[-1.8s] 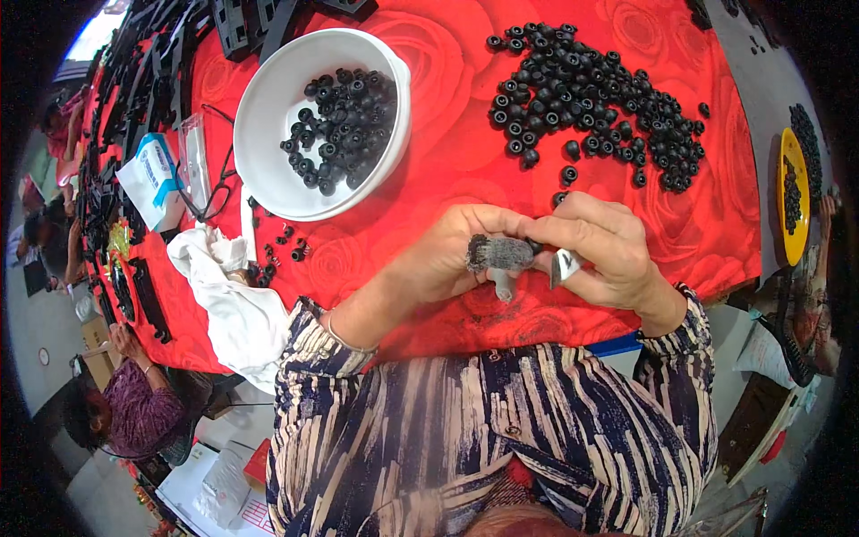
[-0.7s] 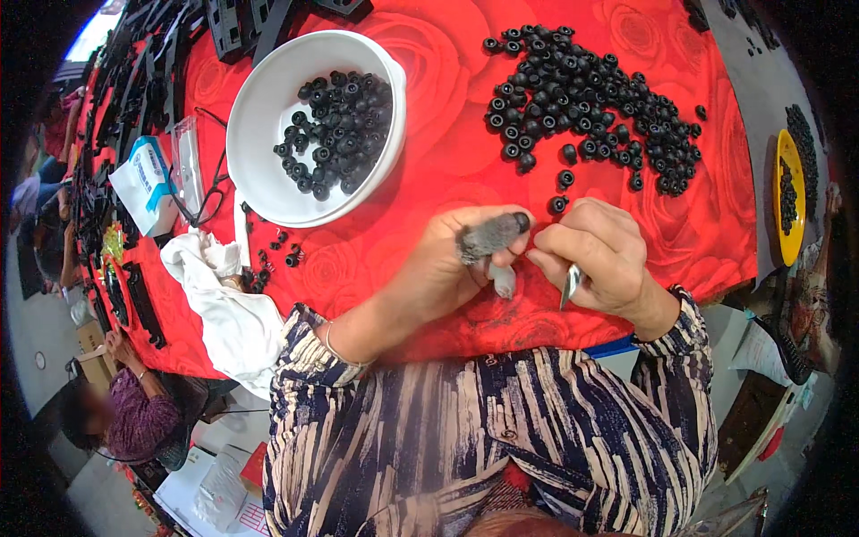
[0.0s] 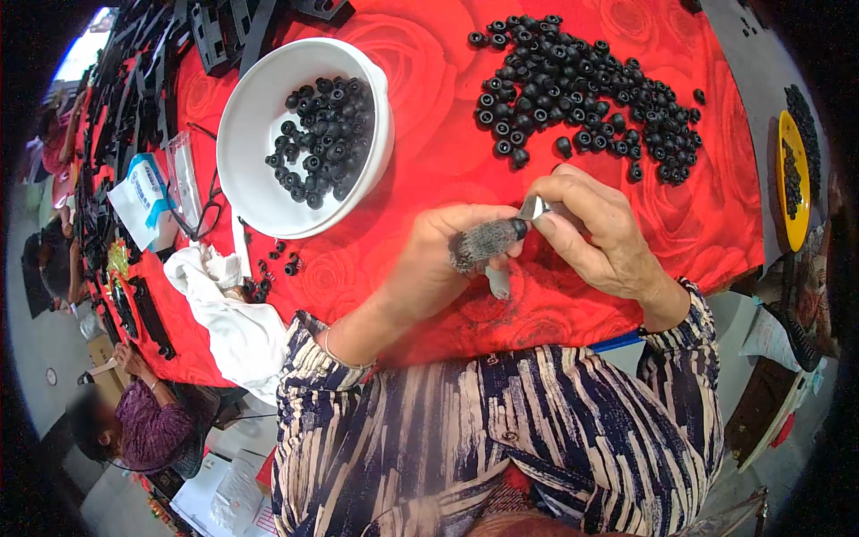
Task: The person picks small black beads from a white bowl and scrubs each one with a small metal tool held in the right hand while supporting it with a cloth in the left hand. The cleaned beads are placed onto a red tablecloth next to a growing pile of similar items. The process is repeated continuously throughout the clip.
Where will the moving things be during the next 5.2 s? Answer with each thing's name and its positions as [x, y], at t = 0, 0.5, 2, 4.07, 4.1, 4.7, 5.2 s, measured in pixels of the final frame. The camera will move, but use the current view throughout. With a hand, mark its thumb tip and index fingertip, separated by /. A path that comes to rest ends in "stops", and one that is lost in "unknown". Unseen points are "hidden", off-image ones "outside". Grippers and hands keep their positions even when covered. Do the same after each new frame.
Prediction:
small metal blade tool: [536, 208] [536, 213] [576, 281] [580, 266] [578, 267] [585, 304] [581, 247]
small black bead: [557, 168] [557, 168] [557, 168] [530, 230] [528, 231] [537, 247] [524, 232]
left hand: [495, 235]/[521, 216] [499, 231]/[526, 220] [500, 230]/[521, 223] [502, 233]/[528, 222] [502, 232]/[526, 219] [514, 255]/[536, 236] [510, 247]/[527, 222]
right hand: [545, 219]/[539, 200] [545, 228]/[537, 206] [542, 226]/[549, 213] [531, 255]/[537, 224] [532, 255]/[537, 223] [537, 266]/[546, 242] [540, 250]/[547, 216]

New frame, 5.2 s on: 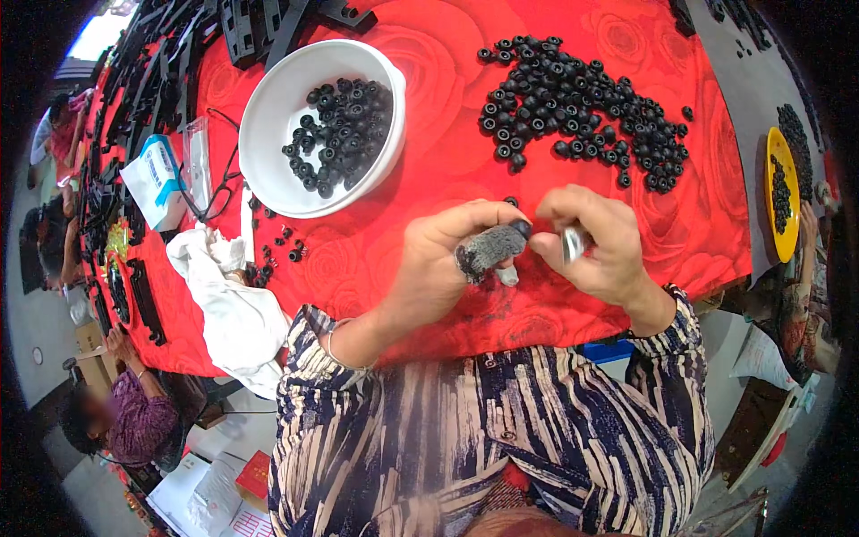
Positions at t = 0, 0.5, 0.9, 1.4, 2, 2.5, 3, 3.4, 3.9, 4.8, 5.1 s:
small metal blade tool: [573, 243] [540, 208] [536, 209] [534, 213] [531, 220] [544, 214] [531, 209] [530, 210] [539, 242] [553, 214] [535, 209]
small black bead: [521, 230] [517, 225] [518, 226] [519, 227] [516, 231] [507, 214] [519, 223] [517, 224] [519, 224] [513, 221] [519, 230]
left hand: [508, 241]/[524, 219] [501, 241]/[521, 216] [502, 241]/[522, 216] [504, 241]/[522, 218] [501, 239]/[520, 224] [491, 222]/[508, 204] [499, 232]/[518, 212] [498, 232]/[517, 213] [499, 225]/[520, 213] [499, 230]/[516, 214] [503, 236]/[522, 222]
right hand: [535, 245]/[542, 213] [550, 218]/[540, 200] [545, 221]/[538, 203] [541, 226]/[537, 209] [538, 231]/[534, 216] [549, 223]/[544, 211] [538, 222]/[535, 206] [537, 222]/[536, 208] [535, 247]/[526, 208] [544, 235]/[537, 202] [541, 220]/[532, 203]

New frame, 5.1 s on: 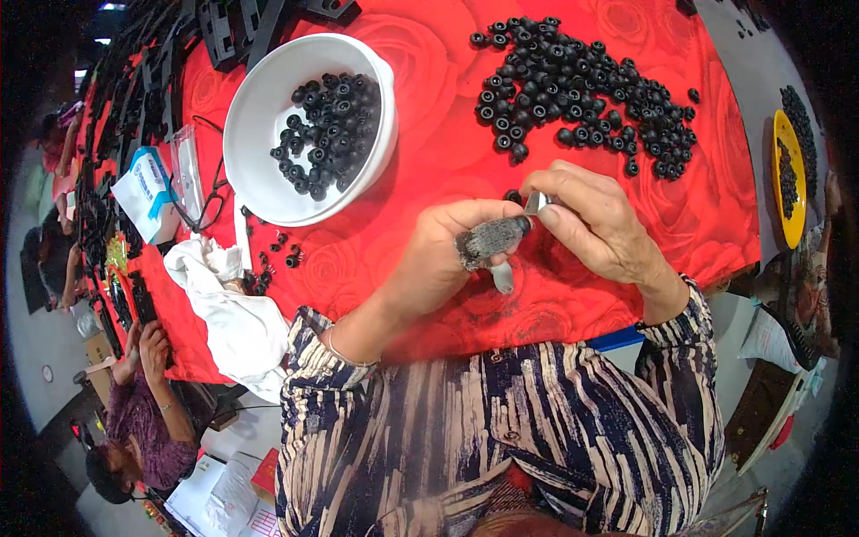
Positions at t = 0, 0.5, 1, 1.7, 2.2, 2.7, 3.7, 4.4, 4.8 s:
small metal blade tool: [538, 203] [534, 212] [533, 211] [544, 227] [562, 216] [561, 258] [540, 204] [530, 203] [531, 206]
small black bead: [522, 224] [523, 232] [523, 231] [506, 212] [525, 218] [531, 242] [509, 212] [512, 214] [515, 219]
left hand: [506, 232]/[525, 216] [507, 237]/[526, 223] [505, 234]/[527, 219] [493, 224]/[511, 208] [512, 235]/[518, 206] [517, 253]/[535, 241] [496, 227]/[508, 201] [499, 231]/[514, 204] [500, 231]/[516, 209]
right hand: [544, 214]/[535, 196] [544, 220]/[534, 206] [543, 219]/[532, 205] [549, 240]/[540, 219] [534, 234]/[531, 208] [540, 260]/[530, 227] [548, 216]/[533, 195] stops

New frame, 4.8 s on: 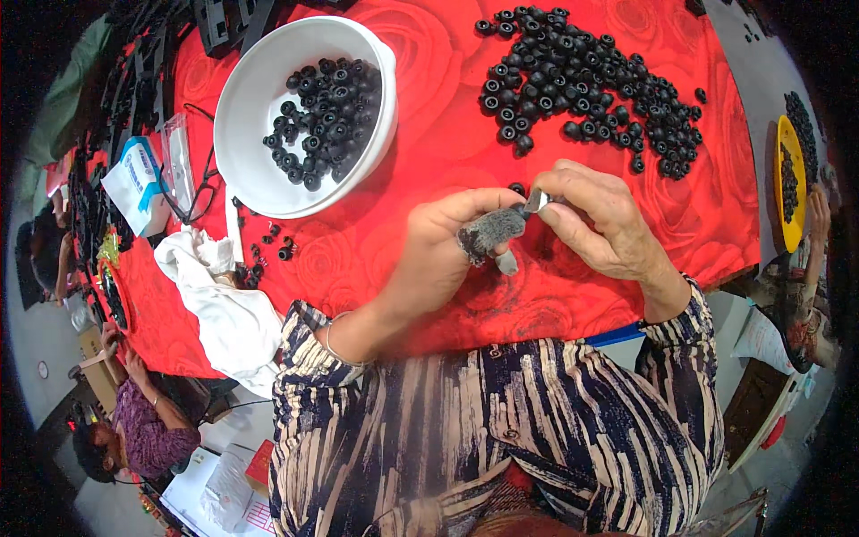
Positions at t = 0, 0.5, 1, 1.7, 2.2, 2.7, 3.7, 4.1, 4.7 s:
small metal blade tool: [537, 200] [546, 212] [541, 189] [539, 195] [574, 200] [565, 270] [557, 214] [565, 265] [577, 267]
small black bead: [519, 212] [505, 188] [517, 204] [520, 208] [519, 202] [530, 222] hidden hidden hidden
small black bead: [517, 189] [517, 189] [517, 189] [517, 189] [517, 189] [517, 189] [530, 196] [533, 245] [539, 244]
left hand: [503, 225]/[521, 202] [486, 204]/[506, 182] [500, 216]/[516, 192] [499, 217]/[516, 194] [496, 211]/[516, 189] [508, 219]/[531, 224] [340, 133]/[319, 93] [513, 238]/[520, 226] [515, 238]/[537, 229]
right hand: [548, 212]/[540, 195] [552, 222]/[543, 208] [553, 202]/[544, 188] [549, 208]/[543, 195] [553, 223]/[549, 190] [532, 242]/[543, 218] [529, 205]/[543, 185] [530, 263]/[532, 227] [543, 255]/[537, 225]

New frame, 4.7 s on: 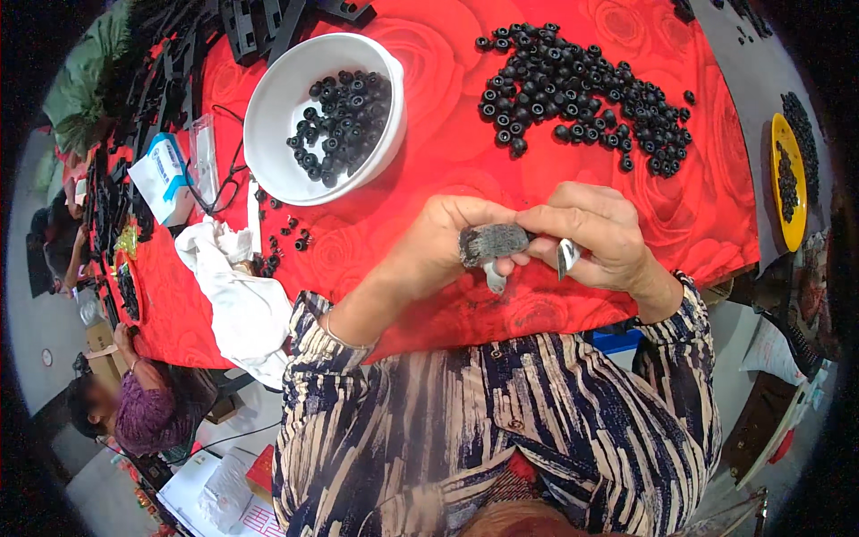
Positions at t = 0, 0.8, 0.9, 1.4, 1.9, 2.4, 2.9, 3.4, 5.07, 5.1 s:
small metal blade tool: [566, 256] [565, 204] [555, 203] [538, 198] [535, 197] [534, 202] [530, 204] [532, 208] [566, 266] [567, 266]
small black bead: [530, 235] [514, 214] [513, 212] [514, 213] [515, 212] [516, 216] [514, 218] [517, 221] [525, 220] [525, 219]
left hand: [510, 232]/[531, 225] [504, 232]/[520, 202] [503, 233]/[518, 202] [508, 236]/[517, 205] [506, 231]/[518, 202] [504, 230]/[521, 207] stops
right hand: [536, 248]/[527, 216] [554, 227]/[546, 193] [554, 220]/[544, 192] [549, 210]/[539, 188] [546, 211]/[538, 188] [543, 214]/[537, 195] [540, 214]/[534, 199] [542, 217]/[533, 202] [530, 242]/[536, 210] [529, 241]/[538, 213]

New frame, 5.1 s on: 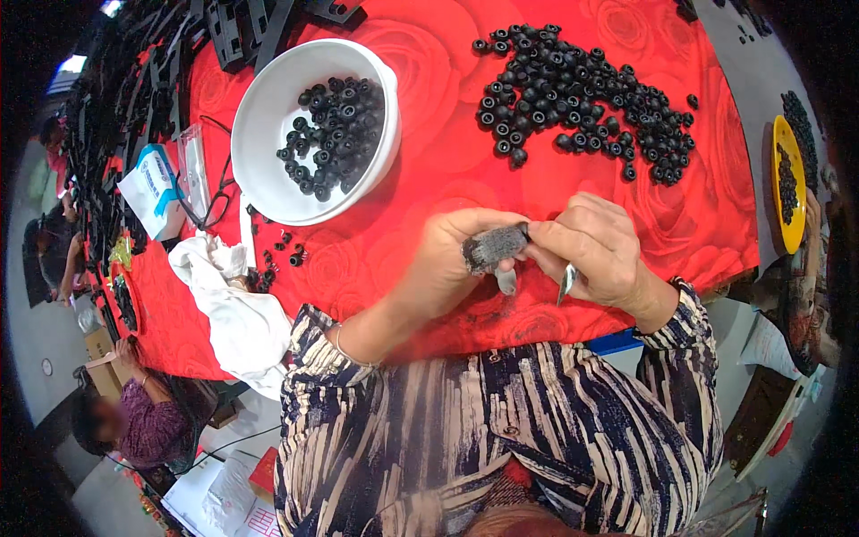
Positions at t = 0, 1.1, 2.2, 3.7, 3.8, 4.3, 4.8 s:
small metal blade tool: [568, 279] [571, 272] [537, 212] [532, 229] [532, 223] stops
small black bead: [525, 231] [531, 259] [515, 227] [522, 236] stops
left hand: [508, 241]/[522, 220] [512, 250]/[531, 256] [497, 236]/[520, 218] [501, 238]/[525, 231] stops
right hand: [529, 254]/[539, 226] [533, 273]/[528, 242] [544, 225]/[538, 203] [540, 239]/[533, 226] [541, 229]/[535, 217] stops

